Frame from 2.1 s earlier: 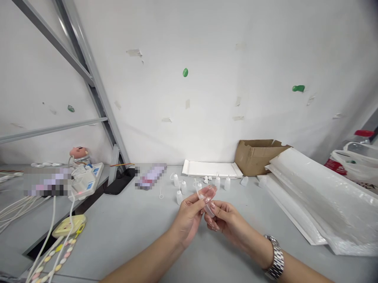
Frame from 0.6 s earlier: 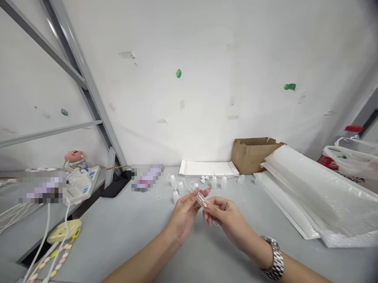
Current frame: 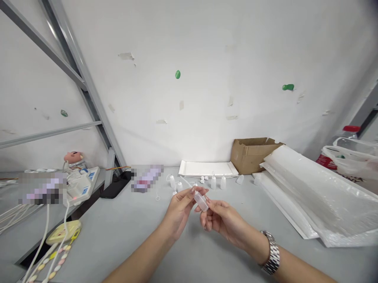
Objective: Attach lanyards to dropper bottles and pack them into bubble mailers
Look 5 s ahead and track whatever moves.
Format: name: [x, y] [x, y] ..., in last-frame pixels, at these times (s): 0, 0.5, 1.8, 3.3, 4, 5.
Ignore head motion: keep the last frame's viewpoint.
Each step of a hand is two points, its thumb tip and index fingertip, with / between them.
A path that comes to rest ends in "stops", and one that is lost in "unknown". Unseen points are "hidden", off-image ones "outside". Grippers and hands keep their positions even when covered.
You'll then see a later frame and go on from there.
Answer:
small translucent dropper bottle: [201, 202] [203, 202] [205, 199] [229, 175] [209, 190] [207, 196]
thin white lanyard: [186, 182] [187, 189] [193, 181] [219, 175] [198, 179] [195, 183]
left hand: [194, 187]/[203, 190] [200, 193]/[204, 189] [196, 185]/[206, 188] [204, 163]/[201, 163] [200, 186]/[199, 186] [201, 184]/[203, 180]
right hand: [206, 199]/[200, 212] [204, 201]/[201, 214] [211, 194]/[205, 208] [233, 173]/[225, 181] [212, 192]/[211, 198] [210, 196]/[204, 206]

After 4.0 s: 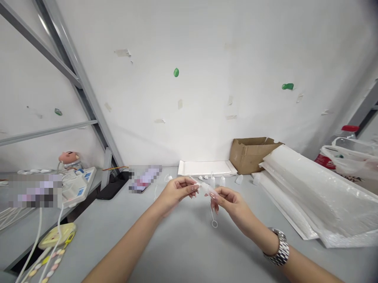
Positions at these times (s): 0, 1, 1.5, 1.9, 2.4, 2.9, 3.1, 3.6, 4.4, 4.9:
small translucent dropper bottle: [209, 191] [206, 197] [209, 200] [207, 195] [207, 195] [208, 196] [207, 195] [207, 198] [206, 198] [205, 202]
thin white lanyard: [197, 180] [194, 184] [204, 178] [202, 182] [200, 186] [190, 187] hidden hidden hidden hidden
left hand: [199, 187]/[199, 187] [200, 186]/[202, 181] [202, 189]/[205, 187] [200, 188]/[202, 184] [200, 188]/[201, 186] [200, 187]/[206, 187] [199, 186]/[203, 186] [198, 185]/[205, 188] stops
right hand: [211, 194]/[210, 200] [209, 198]/[203, 207] [211, 194]/[206, 212] [211, 193]/[209, 207] [210, 193]/[208, 205] [212, 193]/[206, 205] [210, 196]/[207, 202] [207, 203]/[209, 205] [206, 199]/[208, 207] [204, 204]/[206, 210]

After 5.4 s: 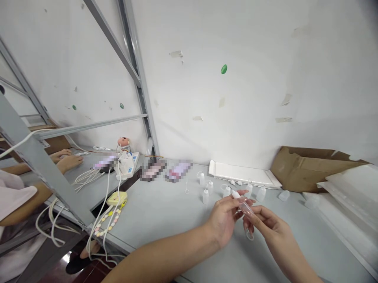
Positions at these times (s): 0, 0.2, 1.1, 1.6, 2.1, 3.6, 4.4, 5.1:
small translucent dropper bottle: [246, 207] [244, 206] [245, 208] [245, 205] [251, 200] [247, 207] stops
small white bottle cap: [236, 195] [235, 194] [237, 195] [236, 193] [244, 188] [238, 194] [240, 199] [238, 198]
left hand: [245, 199]/[247, 193] [241, 192]/[247, 194] [239, 189]/[247, 197] [242, 196]/[249, 199] [239, 197]/[245, 196] [242, 193]/[246, 196] [240, 192]/[246, 196] [251, 205]/[252, 194]
right hand: [245, 209]/[244, 220] [245, 209]/[244, 219] [249, 205]/[242, 219] [247, 210]/[245, 218] [258, 201]/[249, 213] [246, 214]/[248, 222] [250, 209]/[246, 217] [246, 211]/[243, 210]

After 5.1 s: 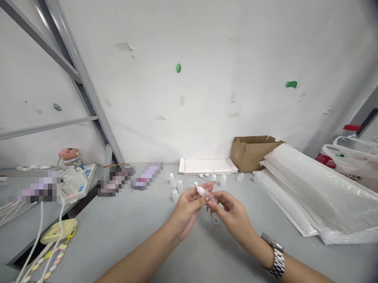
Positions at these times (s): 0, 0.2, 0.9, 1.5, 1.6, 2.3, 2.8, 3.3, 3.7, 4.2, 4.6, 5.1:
small translucent dropper bottle: [209, 197] [208, 199] [214, 195] [210, 200] [209, 200] [208, 202] [209, 204] [210, 201] [209, 203] [211, 198] [209, 199] [175, 207]
thin white lanyard: hidden hidden hidden [192, 190] [191, 189] [192, 192] [194, 195] [195, 193] [197, 194] [196, 192] [197, 193] [184, 198]
small white bottle cap: [201, 190] [201, 191] [208, 186] [200, 193] [199, 193] [198, 196] [199, 197] [200, 194] [201, 195] [203, 190] [201, 192] [175, 198]
left hand: [210, 194]/[211, 184] [203, 187]/[210, 185] [204, 190]/[207, 180] [191, 182]/[194, 176] [191, 182]/[194, 177] [193, 182]/[195, 178] [196, 184]/[195, 173] [196, 182]/[200, 182] [198, 186]/[197, 178] [199, 186]/[203, 183] [199, 185]/[202, 185] [175, 200]/[175, 199]
right hand: [208, 201]/[207, 200] [207, 204]/[206, 200] [211, 199]/[212, 196] [208, 203]/[209, 201] [207, 204]/[208, 202] [206, 206]/[207, 205] [207, 207]/[208, 208] [207, 204]/[208, 206] [207, 206]/[207, 208] [209, 202]/[207, 202] [207, 202]/[206, 205] [233, 175]/[231, 171]

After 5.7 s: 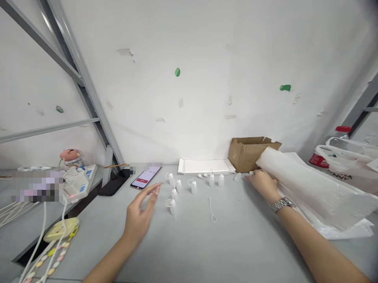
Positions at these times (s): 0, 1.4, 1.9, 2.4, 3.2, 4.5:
small translucent dropper bottle: [252, 175] [219, 189] [210, 196] [210, 199] [213, 196] [210, 194]
thin white lanyard: hidden [153, 190] [203, 181] [205, 187] [208, 192] hidden
stack of white bubble mailers: [313, 191] [305, 192] stops
left hand: [158, 192]/[161, 185] [156, 187]/[154, 187] [204, 180]/[205, 181] [205, 186]/[204, 185] [205, 186]/[206, 182] [204, 185]/[211, 185]
right hand: [248, 175]/[252, 179] [214, 192]/[217, 197] [207, 201]/[210, 207] [205, 200]/[212, 210] [212, 202]/[208, 193] [208, 195]/[207, 203]

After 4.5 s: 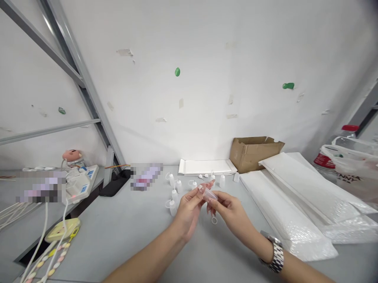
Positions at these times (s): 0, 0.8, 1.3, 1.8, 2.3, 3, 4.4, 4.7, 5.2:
thin white lanyard: hidden hidden [204, 193] [205, 204] [208, 192] hidden [209, 189] [205, 208] [198, 207]
left hand: [204, 186]/[211, 186] [203, 182]/[215, 189] [198, 180]/[206, 185] [200, 182]/[211, 186] [200, 181]/[211, 185] [198, 181]/[211, 186] [199, 181]/[209, 187] [205, 186]/[212, 185] [202, 184]/[211, 185]
right hand: [208, 197]/[207, 205] [214, 190]/[215, 203] [208, 195]/[206, 200] [209, 194]/[209, 204] [210, 195]/[208, 206] [211, 193]/[210, 205] [209, 195]/[209, 205] [209, 203]/[206, 201] [209, 195]/[207, 209]

